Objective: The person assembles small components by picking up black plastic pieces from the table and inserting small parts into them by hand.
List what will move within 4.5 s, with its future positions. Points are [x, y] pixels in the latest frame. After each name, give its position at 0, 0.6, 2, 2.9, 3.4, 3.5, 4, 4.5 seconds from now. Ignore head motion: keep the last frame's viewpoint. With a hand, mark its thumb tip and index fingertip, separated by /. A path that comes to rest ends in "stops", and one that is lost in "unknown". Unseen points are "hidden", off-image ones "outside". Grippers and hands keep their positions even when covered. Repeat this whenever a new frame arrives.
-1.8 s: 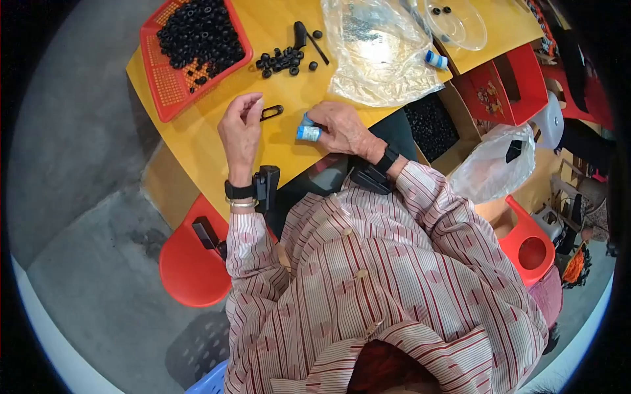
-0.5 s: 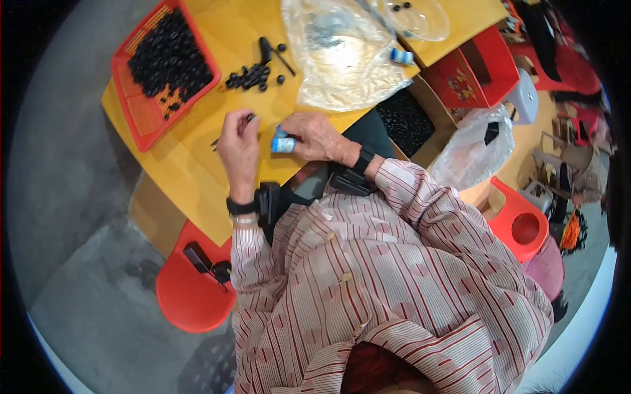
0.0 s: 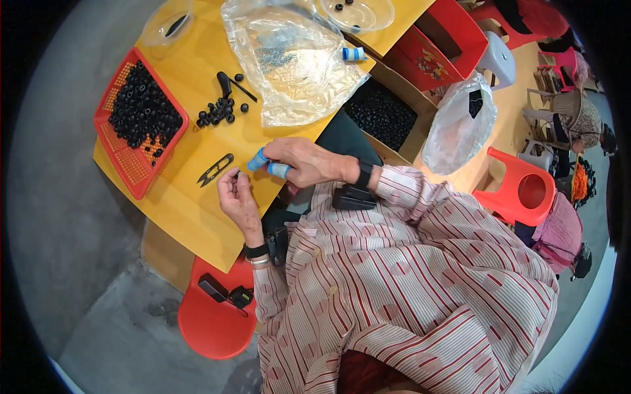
black plastic barrel housing: [237, 175] [253, 171] [254, 167] [252, 169] [248, 169] stops
left hand: [241, 175]/[237, 170] [259, 168]/[254, 164] [259, 167]/[252, 162] [259, 166]/[250, 160] [250, 173]/[244, 161] [251, 172]/[247, 161] [247, 175]/[247, 159] [240, 174]/[248, 161]
right hand: [276, 172]/[263, 165] [321, 63]/[304, 48] [294, 81]/[284, 72] [251, 157]/[237, 145] [248, 161]/[234, 149] [246, 165]/[232, 153] [246, 173]/[230, 161] [264, 165]/[237, 163]

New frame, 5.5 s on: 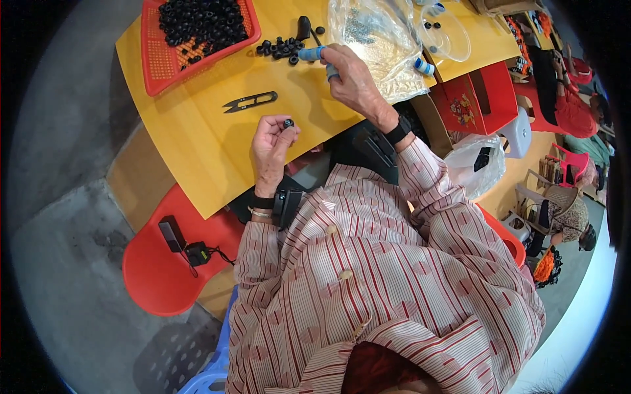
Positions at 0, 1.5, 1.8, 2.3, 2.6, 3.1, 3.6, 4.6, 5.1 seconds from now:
black plastic barrel housing: [288, 123] [293, 121] [287, 121] [279, 114] [275, 114] [277, 113] [285, 114] [295, 119] [297, 122]
small black plastic plunger: hidden hidden hidden hidden [286, 120] hidden hidden [302, 116] [305, 119]
left hand: [292, 128]/[288, 119] [298, 127]/[293, 117] [291, 124]/[287, 116] [282, 117]/[275, 109] [276, 117]/[274, 110] [279, 115]/[276, 106] [287, 118]/[285, 108] [298, 124]/[294, 114] [302, 126]/[293, 117]
right hand: [333, 74]/[319, 59] [291, 65]/[278, 55] [292, 92]/[282, 72] [297, 119]/[288, 104] [299, 120]/[286, 102] [298, 128]/[288, 108] [303, 122]/[295, 105] [313, 114]/[302, 93] [313, 119]/[302, 98]

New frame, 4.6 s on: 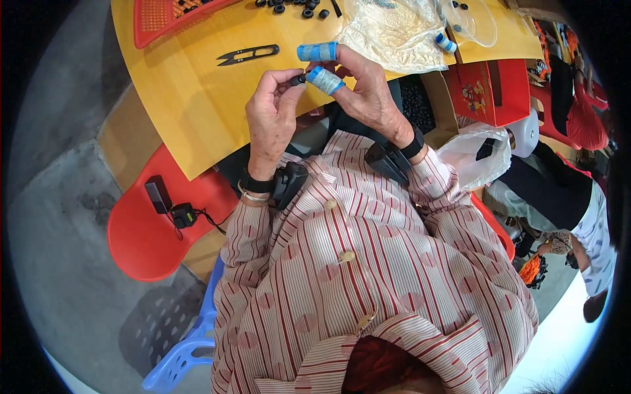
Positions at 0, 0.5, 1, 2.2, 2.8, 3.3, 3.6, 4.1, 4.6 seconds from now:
black plastic barrel housing: [297, 80] [299, 83] [302, 88] [303, 100] [303, 101] [300, 98] [296, 96] stops
small black plastic plunger: [305, 77] [307, 80] [310, 86] [310, 99] [310, 101] [305, 97] [302, 95] hidden hidden
left hand: [300, 85]/[296, 74] [304, 88]/[294, 77] [306, 94]/[297, 84] [303, 102]/[301, 94] [300, 102]/[302, 94] [294, 99]/[300, 91] [292, 96]/[295, 85] stops
right hand: [317, 76]/[307, 52] [317, 81]/[307, 57] [314, 88]/[309, 59] [317, 97]/[304, 74] [313, 98]/[305, 72] [303, 97]/[302, 81] [305, 102]/[295, 78] [301, 103]/[296, 79] [298, 101]/[290, 78]

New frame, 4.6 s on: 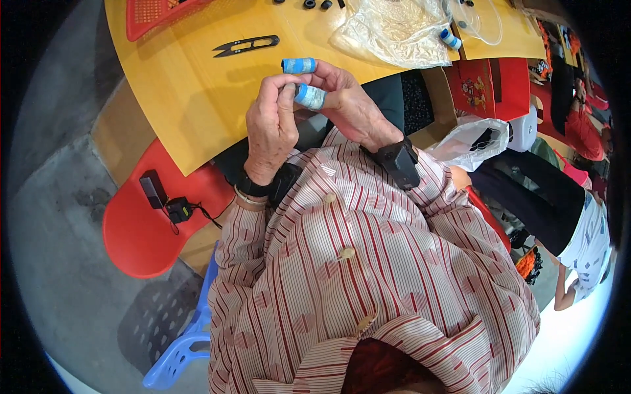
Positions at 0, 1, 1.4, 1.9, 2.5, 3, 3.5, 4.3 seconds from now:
black plastic barrel housing: [295, 93] [296, 96] [296, 95] [299, 98] [301, 98] [302, 98] [307, 103] hidden
left hand: [291, 86]/[298, 79] [295, 102]/[301, 86] [298, 96]/[301, 85] [304, 102]/[297, 87] [298, 103]/[299, 89] [299, 104]/[300, 93] [299, 107]/[304, 94] [302, 119]/[303, 105]
right hand: [298, 94]/[290, 70] [311, 92]/[296, 80] [312, 87]/[303, 71] [316, 83]/[302, 76] [315, 82]/[303, 77] [312, 87]/[300, 79] [314, 93]/[299, 86] [312, 111]/[300, 102]

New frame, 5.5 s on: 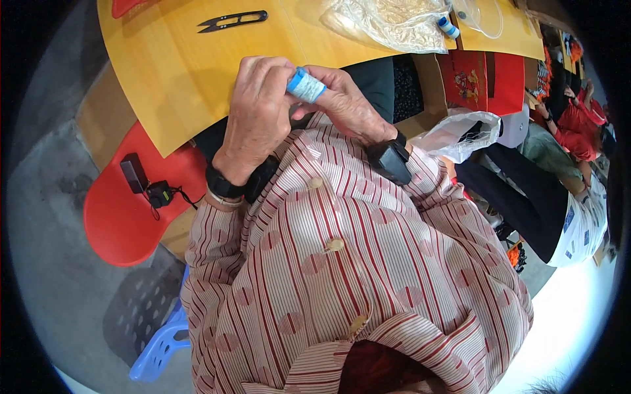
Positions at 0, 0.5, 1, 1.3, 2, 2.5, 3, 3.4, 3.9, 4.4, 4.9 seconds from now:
black plastic barrel housing: hidden [295, 80] [295, 80] [311, 69] hidden hidden hidden hidden hidden hidden hidden
small black plastic plunger: hidden hidden [301, 80] [317, 70] hidden hidden hidden hidden hidden hidden hidden
black plastic barrel housing: hidden hidden hidden outside outside outside [291, 4] [309, 33] [307, 33] [309, 32] [303, 30]
left hand: [289, 91]/[293, 71] [303, 100]/[296, 66] [288, 105]/[282, 65] [274, 99]/[273, 71] [262, 27]/[264, 17] outside outside [302, 40]/[302, 29] [304, 40]/[302, 32] [305, 40]/[304, 31] [302, 38]/[300, 27]
right hand: [299, 88]/[282, 86] [285, 100]/[301, 85] [292, 100]/[307, 74] [313, 88]/[324, 64] [417, 100]/[424, 88] [425, 96]/[426, 78] [414, 35]/[416, 25] outside [392, 10]/outside [401, 10]/outside [382, 5]/outside

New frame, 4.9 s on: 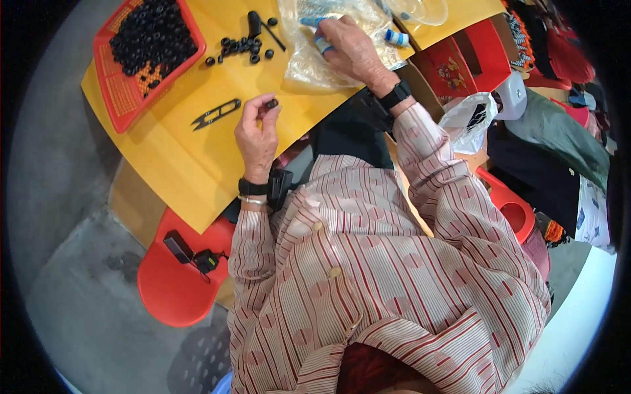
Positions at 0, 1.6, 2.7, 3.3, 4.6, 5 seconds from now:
black plastic barrel housing: [270, 104] [264, 109] [269, 114] [271, 113] [274, 111] [258, 111]
right hand: [329, 46]/[322, 34] [293, 99]/[276, 87] [303, 69]/[285, 61] [280, 44]/[267, 37] [256, 83]/[239, 72] [276, 95]/[259, 66]

